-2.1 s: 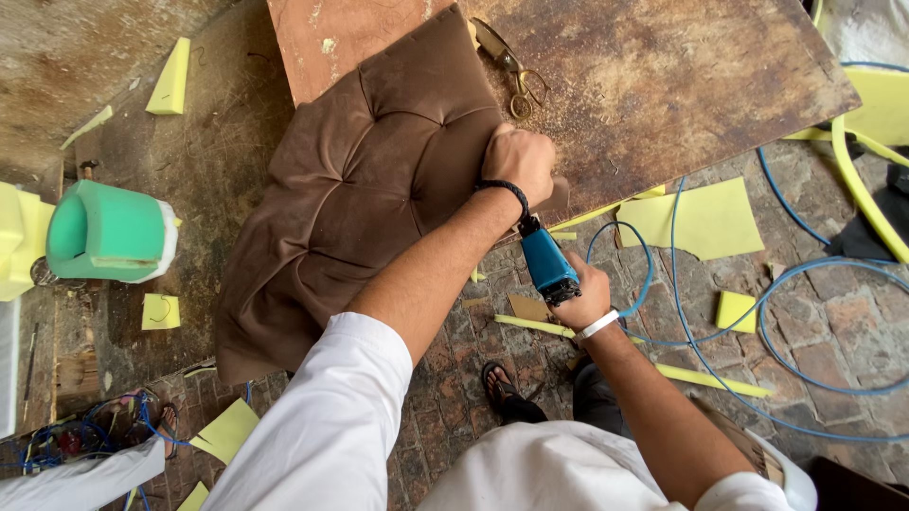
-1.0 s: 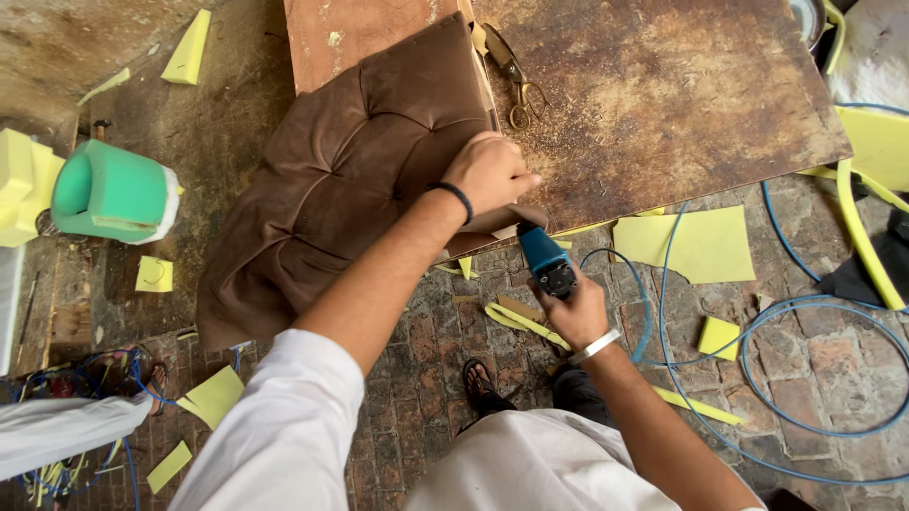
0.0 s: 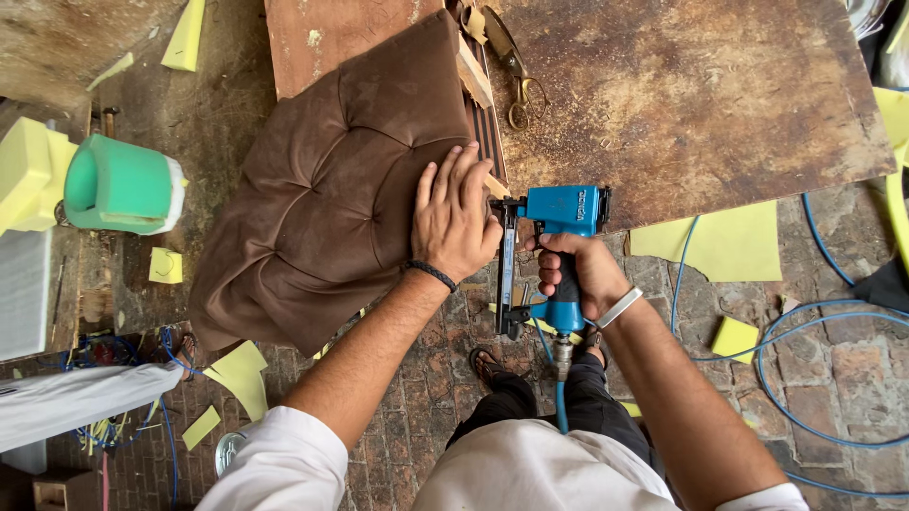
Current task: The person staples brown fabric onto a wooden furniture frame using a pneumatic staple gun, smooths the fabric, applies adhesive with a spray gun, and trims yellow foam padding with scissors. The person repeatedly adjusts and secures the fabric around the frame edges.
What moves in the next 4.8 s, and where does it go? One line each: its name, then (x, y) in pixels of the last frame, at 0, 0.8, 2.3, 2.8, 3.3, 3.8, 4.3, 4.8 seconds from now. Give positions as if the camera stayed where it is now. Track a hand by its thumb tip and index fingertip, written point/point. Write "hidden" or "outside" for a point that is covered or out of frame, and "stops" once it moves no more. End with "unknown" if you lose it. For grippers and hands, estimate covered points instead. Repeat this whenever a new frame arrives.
blue pneumatic staple gun: (557, 244) (555, 240) (554, 235) (564, 246) (397, 146) (326, 119) (335, 108) (335, 108)
wooden furniture frame with tufted brown fabric: (355, 142) (348, 136) (338, 140) (338, 154) (297, 139) (274, 157) (348, 86) (303, 41)
left hand: (483, 211)/(480, 157) (466, 201)/(469, 160) (449, 196)/(455, 158) (445, 194)/(457, 161) (349, 239)/(341, 214) (233, 245)/(220, 216) (304, 251)/(327, 251) (275, 249)/(281, 246)
right hand: (539, 237)/(526, 245) (545, 235)/(538, 245) (543, 227)/(534, 235) (549, 237)/(539, 245) (415, 208)/(377, 123) (328, 161)/(295, 118) (350, 191)/(344, 148) (344, 195)/(338, 149)

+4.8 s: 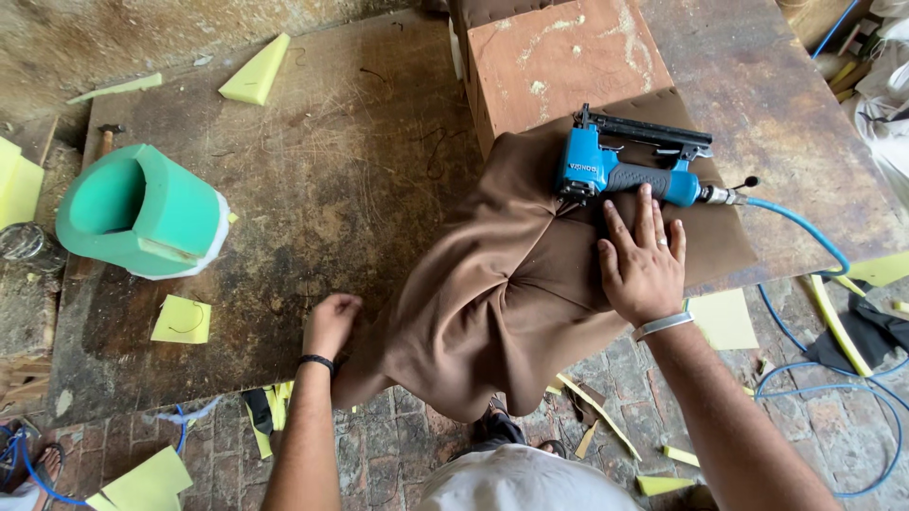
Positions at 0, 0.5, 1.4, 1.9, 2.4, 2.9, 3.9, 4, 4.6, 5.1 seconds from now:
blue pneumatic staple gun: (625, 163) (625, 163) (607, 135) (617, 107) (696, 86) (703, 148) (729, 123) stops
wooden furniture frame with tufted brown fabric: (568, 106) (552, 77) (584, 77) (601, 59) (513, 116) (448, 146) (475, 132) (477, 130) (455, 153) (521, 210)
brass-handled scissors: (656, 168) (656, 168) (656, 168) (656, 168) (656, 168) (656, 168) (660, 156) (662, 153) (673, 154) (736, 15)
left hand: (360, 302)/(360, 301) (553, 276)/(543, 226) (570, 265)/(517, 229) (753, 244)/(688, 176) (569, 327)/(543, 256) (476, 331)/(412, 289) (564, 180)/(520, 141) (571, 144)/(541, 91) (535, 122)/(509, 82) (598, 228)/(581, 190)
right hand: (603, 243)/(608, 200) (605, 250)/(610, 205) (613, 180)/(605, 136) (609, 159)/(604, 119) (688, 128)/(693, 100) (695, 184)/(696, 159) (640, 201)/(636, 163) (639, 201)/(634, 162) (657, 197)/(644, 169) (658, 82)/(653, 72)

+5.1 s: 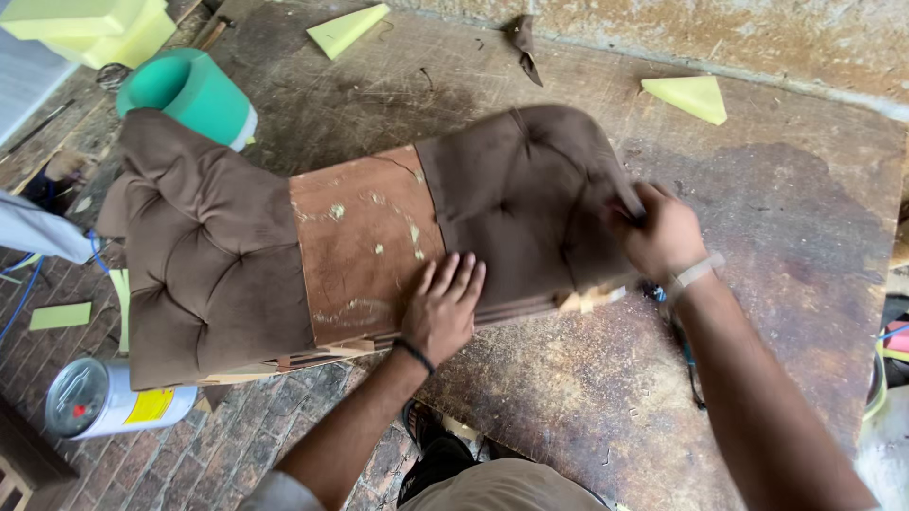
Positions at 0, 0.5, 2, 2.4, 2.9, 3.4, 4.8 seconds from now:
brass-handled scissors: (633, 204) (531, 154) (569, 327) (572, 334) stops
left hand: (473, 304)/(479, 263) (454, 340)/(472, 307) (395, 278)/(385, 233) (424, 252)/(404, 200) (466, 208)/(468, 178) (456, 215)/(463, 184) (450, 168)/(470, 158)
right hand: (608, 216)/(619, 203) (533, 175)/(542, 154) (556, 337)/(565, 309) (502, 260)/(520, 243) (490, 214)/(499, 213) (486, 220)/(498, 206) (498, 210)/(496, 201)

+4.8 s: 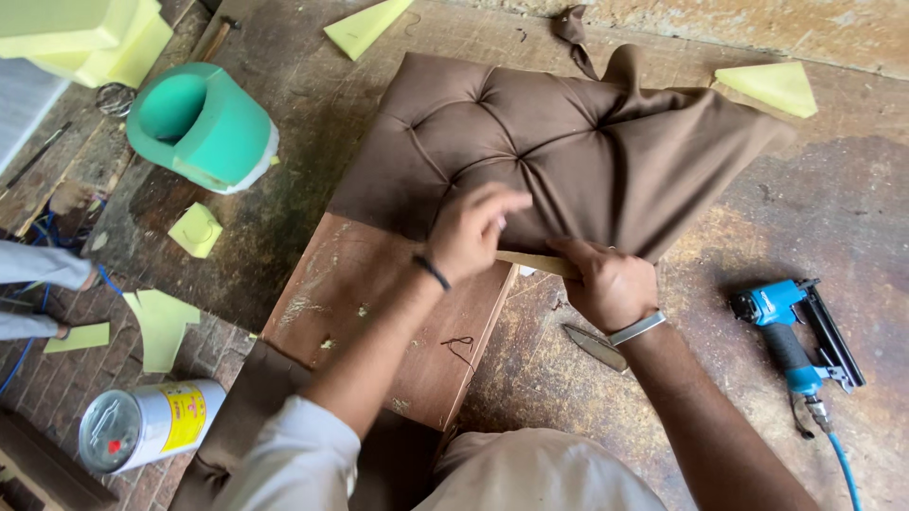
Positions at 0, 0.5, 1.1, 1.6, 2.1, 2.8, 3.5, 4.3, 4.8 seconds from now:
blue pneumatic staple gun: (791, 329) (791, 329) (791, 329) (791, 329) (791, 329) (791, 329) (791, 329) (794, 327) (627, 350)
left hand: (504, 210)/(530, 199) (539, 177)/(534, 182) (562, 243)/(580, 193) (534, 280)/(542, 213) (510, 266)/(515, 271) (554, 263)/(558, 168) (537, 247)/(563, 192) (546, 257)/(575, 186) (542, 236)/(572, 188)
right hand: (566, 253)/(561, 242) (575, 273)/(569, 286) (562, 283)/(558, 282) (562, 283)/(567, 278) (554, 282)/(550, 282) (539, 274)/(543, 277) (533, 258)/(531, 261) (727, 328)/(788, 312) (590, 341)/(583, 343)

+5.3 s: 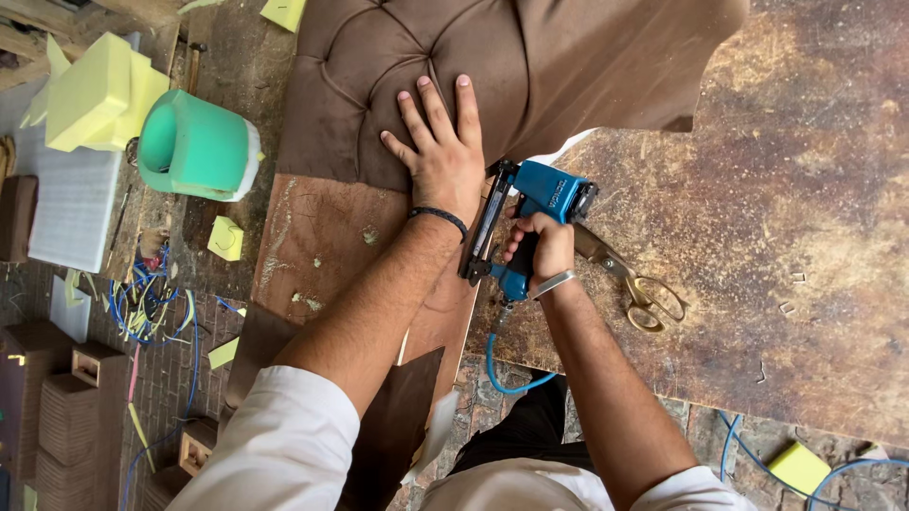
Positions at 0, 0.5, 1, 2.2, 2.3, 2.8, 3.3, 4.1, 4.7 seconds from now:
blue pneumatic staple gun: (528, 220) (523, 225) (527, 227) (548, 263) stops
left hand: (458, 140)/(457, 80) (456, 129)/(457, 76) (462, 176)/(457, 92) (432, 184)/(438, 169) (433, 175)/(445, 163) (446, 200)/(449, 171) (447, 176)/(445, 164) (458, 173)/(451, 163) (447, 170)/(449, 175)
right hand: (524, 220)/(508, 216) (516, 224)/(496, 218) (520, 221)/(501, 219) (493, 242)/(494, 219) (485, 213)/(484, 186) (476, 189)/(483, 180) (480, 184)/(477, 174) (472, 178)/(477, 169) (471, 177)/(475, 176)

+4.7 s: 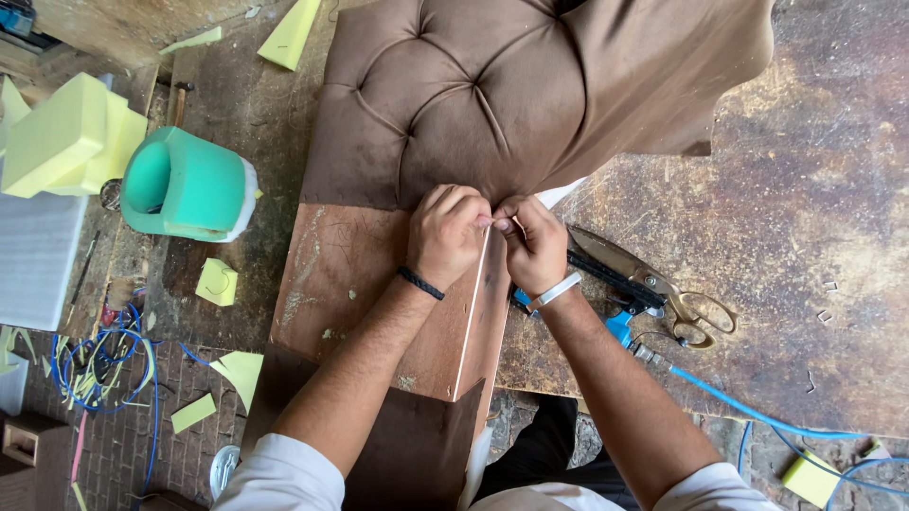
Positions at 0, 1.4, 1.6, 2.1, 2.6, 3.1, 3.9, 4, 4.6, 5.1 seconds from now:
blue pneumatic staple gun: (585, 291) (569, 272) (572, 261) (580, 231) (583, 233) (555, 195) (556, 182) (546, 183) (504, 167) (465, 170)
left hand: (474, 208)/(477, 213) (492, 207)/(475, 221) (490, 209)/(474, 222) (493, 210)/(477, 224) (469, 211)/(470, 208) (470, 202)/(472, 211) (462, 177)/(468, 162) (462, 179)/(468, 169) (464, 210)/(466, 180) (463, 210)/(464, 197)
right hand: (498, 214)/(502, 212) (574, 310)/(570, 268) (558, 286)/(573, 261) (562, 251)/(553, 245) (565, 251)/(560, 248) (565, 226)/(569, 206) (565, 218)/(585, 219) (560, 222)/(584, 220) (500, 199)/(526, 203) (463, 199)/(495, 198)

